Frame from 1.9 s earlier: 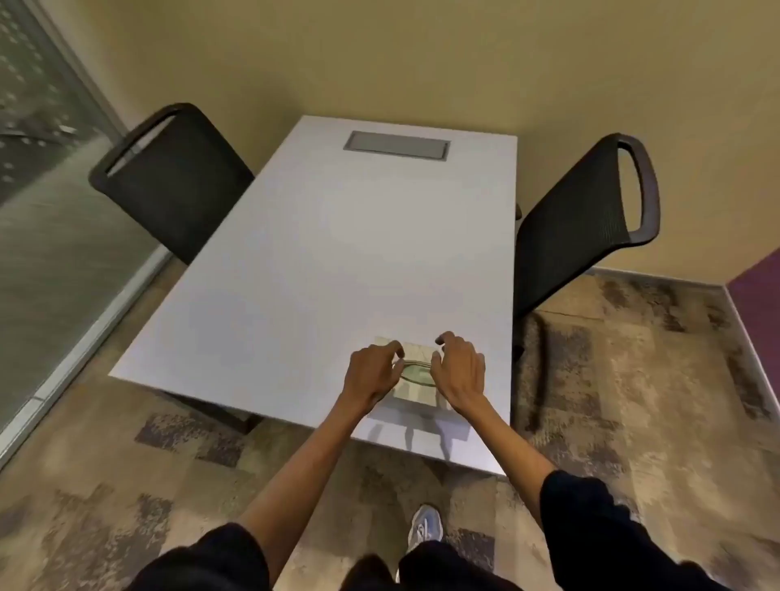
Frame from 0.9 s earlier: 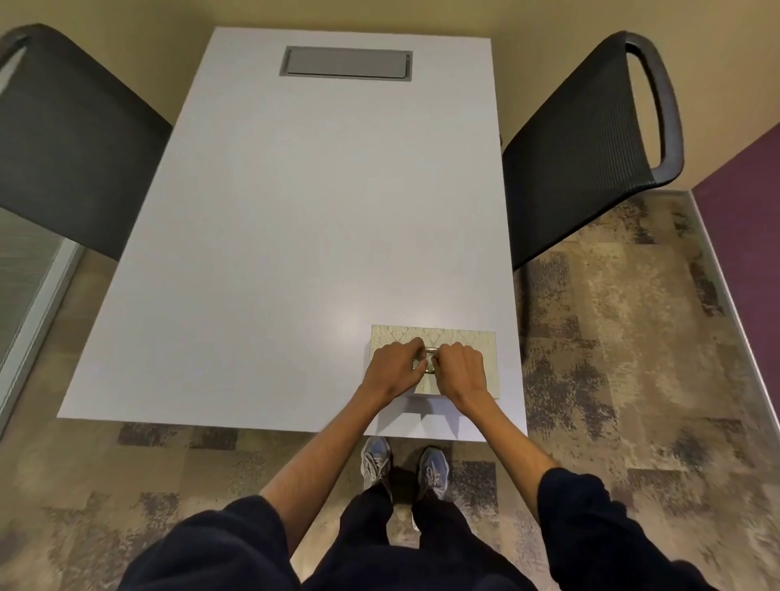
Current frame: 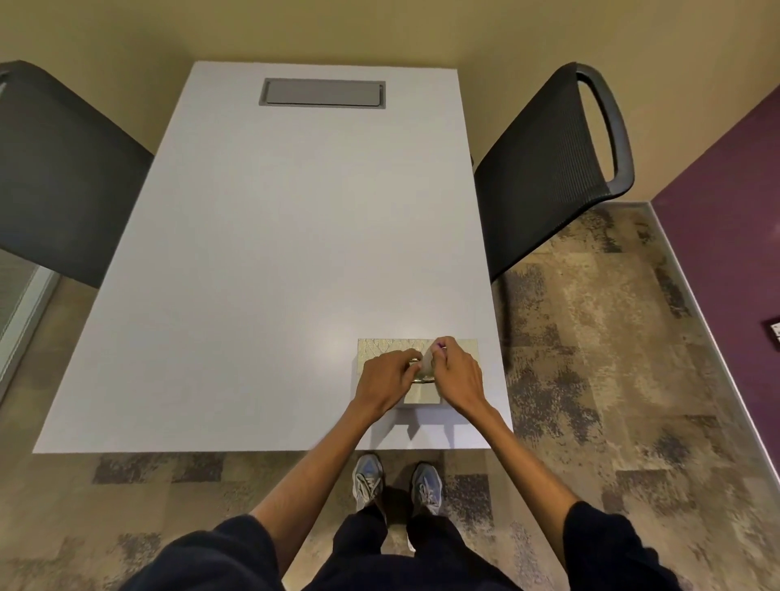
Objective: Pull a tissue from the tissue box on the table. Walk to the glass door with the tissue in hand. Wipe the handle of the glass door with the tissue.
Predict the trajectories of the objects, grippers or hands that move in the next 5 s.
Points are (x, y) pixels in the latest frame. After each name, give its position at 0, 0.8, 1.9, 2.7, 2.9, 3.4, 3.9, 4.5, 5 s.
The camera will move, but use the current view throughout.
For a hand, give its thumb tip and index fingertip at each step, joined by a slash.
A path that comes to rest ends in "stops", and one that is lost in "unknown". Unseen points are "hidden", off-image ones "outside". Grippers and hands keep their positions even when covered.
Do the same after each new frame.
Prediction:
white paper tissue: (429, 358) (428, 330) (583, 375) outside outside outside hidden hidden hidden
left hand: (421, 358)/(421, 359) (412, 318)/(416, 322) (571, 352)/(568, 354) outside outside outside unknown
right hand: (438, 348)/(434, 352) (431, 341)/(425, 345) (608, 368)/(601, 372) outside outside outside unknown

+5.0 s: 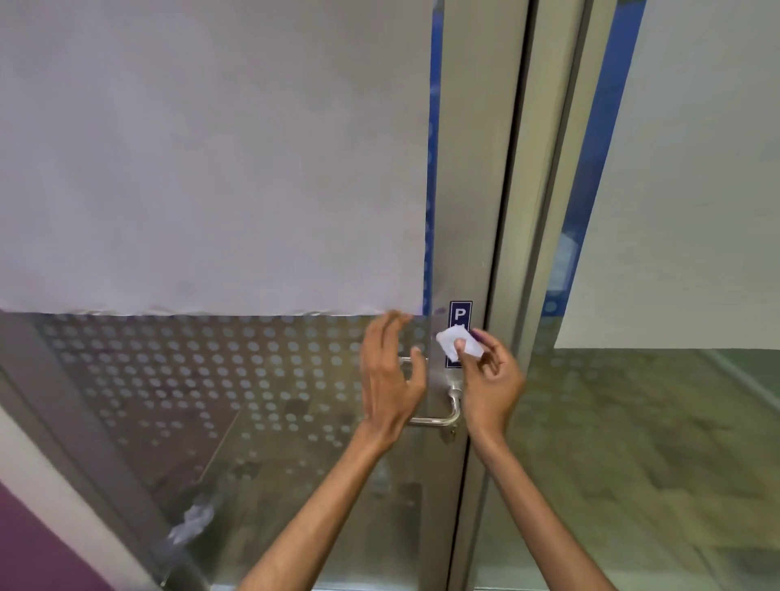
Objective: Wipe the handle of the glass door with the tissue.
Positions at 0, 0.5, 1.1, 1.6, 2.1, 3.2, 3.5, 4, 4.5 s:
white paper tissue: (458, 342) (444, 301) (444, 305) (435, 339) (435, 334) (438, 317) (435, 360) (436, 301) (435, 347)
left hand: (413, 349)/(406, 317) (382, 285)/(364, 251) stops
right hand: (459, 343)/(471, 331) (448, 307)/(451, 294) (458, 311)/(448, 294) (455, 352)/(440, 334) (445, 343)/(437, 326) (453, 327)/(442, 309) (454, 376)/(434, 354) (451, 309)/(436, 293) (455, 359)/(435, 335)

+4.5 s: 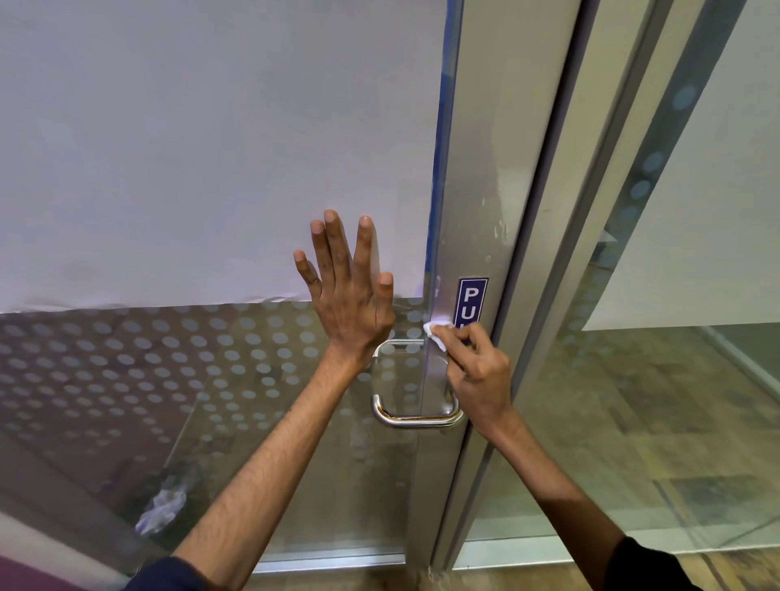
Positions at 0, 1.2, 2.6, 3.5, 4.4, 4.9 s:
white paper tissue: (436, 334) (452, 392) hidden (379, 415) (435, 427) (456, 407)
right hand: (460, 347)/(437, 321) (463, 397)/(446, 384) (363, 408)/(364, 407) (386, 423)/(395, 411) (447, 442)/(437, 425) (475, 410)/(458, 402)

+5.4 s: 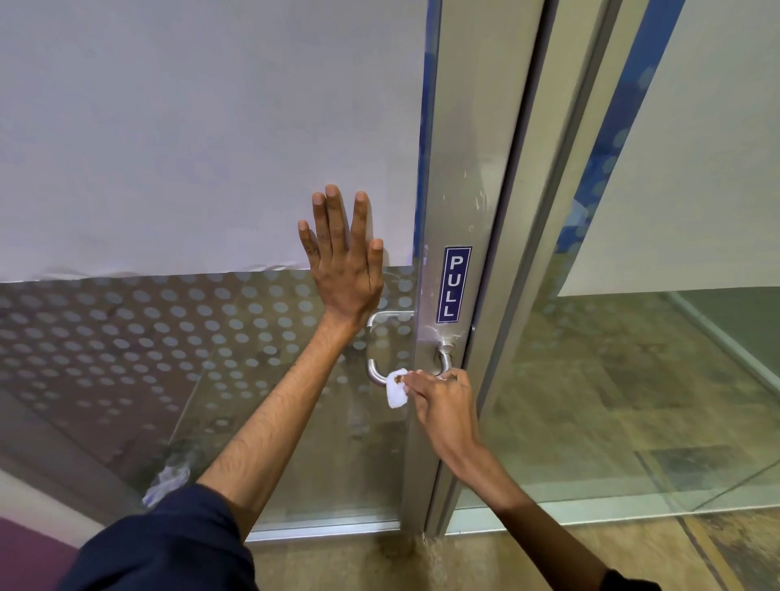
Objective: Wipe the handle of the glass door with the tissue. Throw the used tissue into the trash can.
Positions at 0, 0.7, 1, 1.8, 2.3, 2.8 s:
white paper tissue: (397, 388) (333, 399) (247, 458) outside outside outside
left hand: (370, 233)/(346, 188) (336, 410)/(325, 406) (224, 473)/(230, 467) outside outside outside
right hand: (411, 391)/(398, 380) (348, 408)/(351, 380) (275, 446)/(275, 433) outside outside outside

